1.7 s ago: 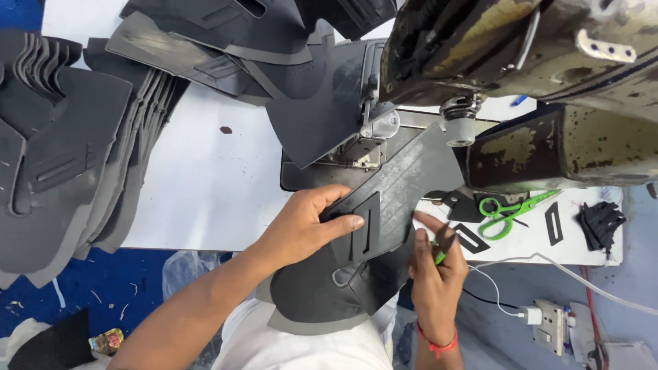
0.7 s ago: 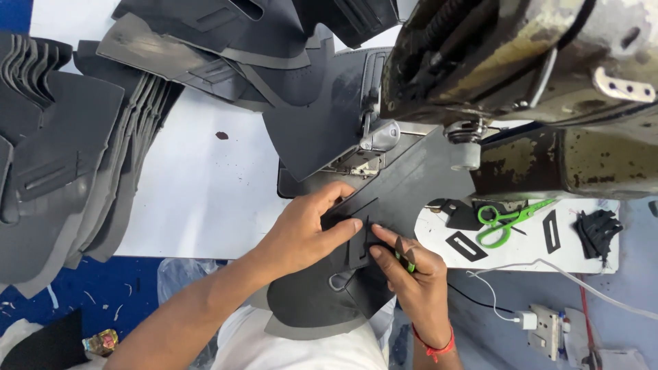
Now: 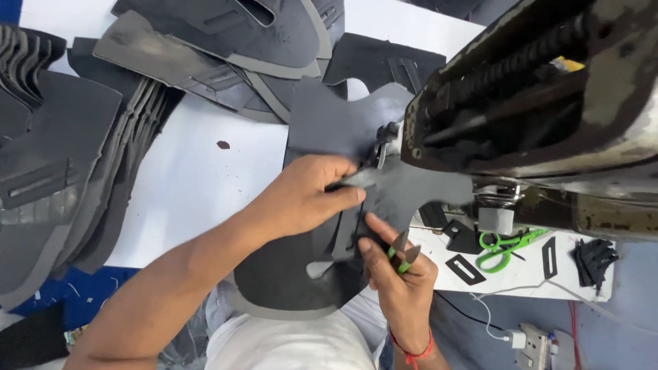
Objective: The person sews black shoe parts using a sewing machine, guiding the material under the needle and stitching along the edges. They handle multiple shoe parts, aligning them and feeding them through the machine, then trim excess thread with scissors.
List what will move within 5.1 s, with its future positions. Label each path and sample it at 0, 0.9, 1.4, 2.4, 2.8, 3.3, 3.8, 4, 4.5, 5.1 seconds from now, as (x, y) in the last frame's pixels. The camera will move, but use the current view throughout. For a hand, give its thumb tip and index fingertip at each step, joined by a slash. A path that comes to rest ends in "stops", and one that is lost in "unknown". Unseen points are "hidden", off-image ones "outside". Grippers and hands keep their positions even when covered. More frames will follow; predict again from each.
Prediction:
green-handled thread snips: (401, 255) (404, 216) (414, 193) (362, 305) (365, 282) (311, 201) (286, 171) (278, 167) (301, 202) (329, 246)
black shoe upper: (339, 236) (339, 208) (336, 190) (367, 146) (362, 142) (352, 153) (351, 149) (349, 150) (344, 146) (353, 154)
black shoe upper: (339, 108) (339, 108) (339, 108) (339, 108) (245, 29) (196, 78) (200, 77) (196, 80) (188, 80) outside
small black slotted patch: (350, 228) (353, 187) (350, 164) (353, 114) (353, 113) (342, 141) (343, 142) (341, 143) stops
left hand: (361, 196)/(353, 193) (369, 181)/(356, 123) (363, 167)/(371, 109) (344, 134)/(318, 96) (303, 86)/(253, 35) (276, 155)/(285, 139) (272, 164)/(269, 167) (272, 166)/(273, 165) (267, 168)/(269, 167) (212, 59)/(171, 10)
right hand: (365, 244)/(370, 219) (368, 206)/(390, 205) (379, 180)/(397, 179) (332, 314)/(336, 300) (348, 282)/(341, 276) (308, 211)/(310, 210) (288, 179)/(288, 177) (280, 174)/(278, 175) (271, 164)/(276, 185) (295, 247)/(321, 193)

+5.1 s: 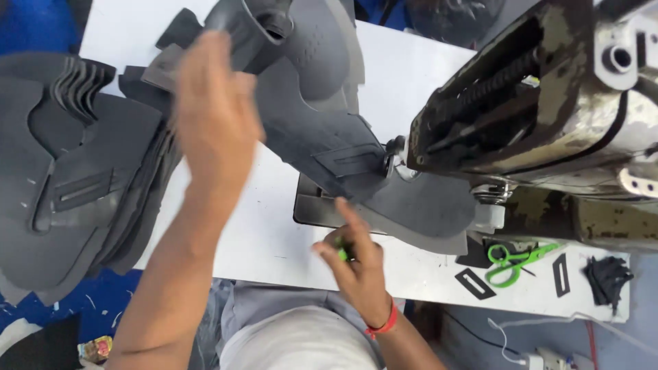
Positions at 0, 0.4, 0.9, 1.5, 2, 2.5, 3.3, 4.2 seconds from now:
green-handled thread snips: (343, 251) (435, 218) (428, 213) (425, 217) (424, 201) (421, 238) (437, 218) hidden
black shoe upper: (365, 170) (369, 201) (368, 203) (370, 181) (366, 163) (352, 202) (366, 201) (354, 171)
black shoe upper: (272, 41) (290, 101) stops
small black slotted patch: (352, 160) (366, 202) (366, 204) (372, 173) (379, 146) (374, 197) (388, 190) hidden
left hand: (253, 88)/(227, 52) (385, 196)/(387, 161) (382, 190)/(376, 161) (385, 189)/(389, 136) (373, 156)/(380, 116) (395, 328)/(404, 323) (368, 189)/(366, 140) (395, 137)/(427, 125)
right hand: (312, 251)/(337, 203) (404, 209)/(417, 186) (400, 207)/(413, 181) (397, 209)/(411, 185) (402, 184)/(409, 186) (393, 237)/(411, 202) (410, 208)/(419, 185) (453, 173)/(464, 161)

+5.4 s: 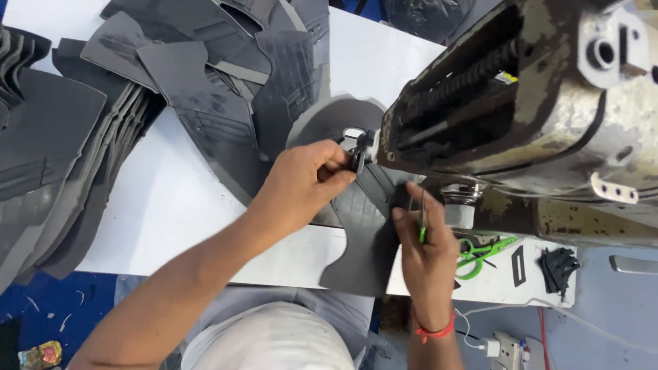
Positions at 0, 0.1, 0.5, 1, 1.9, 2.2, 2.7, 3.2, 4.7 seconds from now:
green-handled thread snips: (423, 224) (408, 236) (379, 242) (410, 206) (362, 257) (353, 268) (353, 265) (354, 263) (437, 251)
black shoe upper: (360, 185) (357, 194) (347, 192) (340, 185) (350, 116) (334, 128) stops
black shoe upper: (226, 108) (226, 108) (226, 108) (226, 108) (226, 108) (226, 108) (231, 73) outside hidden
small black slotted patch: (376, 185) (372, 189) (358, 191) (360, 177) (355, 116) stops
loose bunch of black shoe uppers: (206, 36) (206, 36) (206, 36) (206, 36) (206, 36) (206, 36) (194, 25) outside hidden
left hand: (350, 178)/(345, 172) (347, 172)/(346, 166) (340, 200)/(333, 143) (342, 177)/(345, 126) (328, 139)/(319, 113) (237, 183)/(222, 155) (255, 167)/(241, 146) (274, 68)/(253, 32) (279, 243)/(263, 210)
right hand: (397, 214)/(411, 188) (385, 220)/(398, 195) (355, 232)/(369, 204) (385, 196)/(392, 177) (357, 245)/(355, 235) (344, 258)/(345, 248) (345, 258)/(345, 245) (347, 257)/(349, 245) (427, 236)/(430, 228)

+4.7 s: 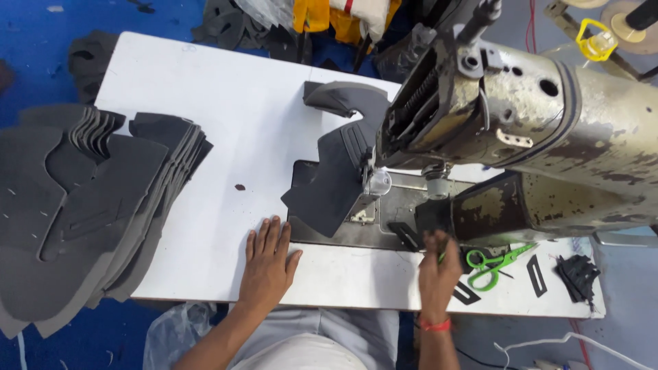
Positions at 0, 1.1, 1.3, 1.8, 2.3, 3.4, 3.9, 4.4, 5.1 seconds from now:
green-handled thread snips: (440, 254) (388, 269) (387, 267) (386, 269) (385, 271) (386, 272) (385, 271) (390, 275) (393, 272)
small black slotted patch: (405, 236) (371, 249) (371, 247) (370, 250) (369, 252) (370, 253) (369, 253) (374, 256) (376, 252)
right hand: (429, 241)/(431, 234) (380, 257)/(383, 248) (380, 258)/(383, 251) (380, 259)/(383, 249) (378, 260)/(380, 251) (379, 262)/(385, 251) (378, 262)/(383, 251) (383, 263)/(385, 258) (385, 261)/(387, 256)

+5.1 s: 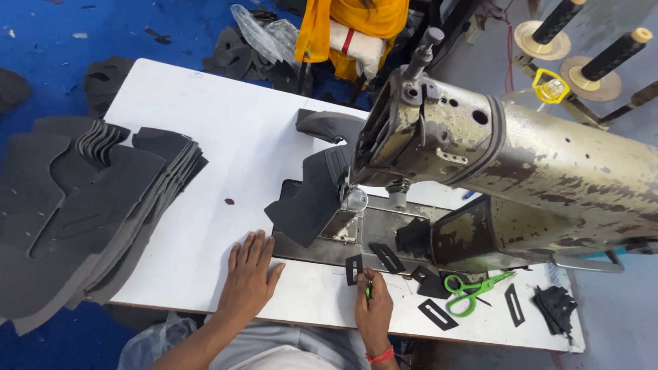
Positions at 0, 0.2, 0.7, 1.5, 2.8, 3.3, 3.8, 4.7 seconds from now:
green-handled thread snips: (368, 289) (362, 291) (364, 288) (364, 285) (371, 284) (379, 279) (466, 323) (367, 296)
black shoe upper: (62, 221) (62, 221) (62, 221) (62, 221) (35, 181) (218, 305) (323, 273) (325, 274)
small black slotted patch: (354, 269) (348, 272) (349, 270) (350, 266) (356, 264) (364, 263) (447, 295) (334, 266)
left hand: (281, 266)/(268, 239) (280, 265)/(267, 238) (281, 262)/(269, 235) (287, 208)/(274, 174) outside (169, 307)/(173, 290) (322, 262)/(325, 248) (324, 259)/(333, 248)
right hand: (361, 278)/(364, 273) (355, 279)/(359, 274) (357, 276)/(360, 271) (356, 274)/(360, 269) (362, 272)/(365, 268) (369, 271)/(369, 268) (444, 301)/(451, 298) (343, 288)/(350, 278)

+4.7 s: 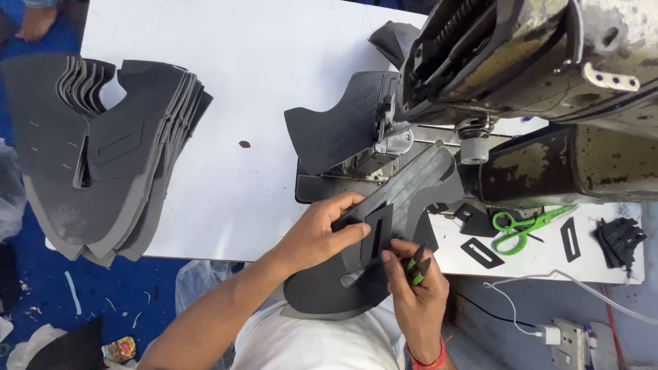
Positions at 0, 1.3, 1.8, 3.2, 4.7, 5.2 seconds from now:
green-handled thread snips: (417, 267) (420, 262) (414, 258) (410, 186) (362, 291) (368, 232)
black shoe upper: (342, 115) (342, 115) (342, 115) (342, 115) (325, 46) (295, 58)
black shoe upper: (365, 242) (366, 247) (366, 238) (345, 188) (371, 148) (363, 150)
small black slotted patch: (376, 234) (373, 240) (371, 233) (360, 157) (353, 118) (347, 120)
left hand: (365, 230)/(374, 213) (373, 239)/(365, 206) (379, 215)/(365, 209) (374, 152)/(363, 97) (323, 112)/(320, 106) (298, 101)/(270, 70)
right hand: (387, 257)/(394, 245) (386, 260)/(388, 244) (384, 257)/(385, 232) (374, 179)/(393, 171) (338, 299)/(344, 285) (352, 228)/(351, 225)

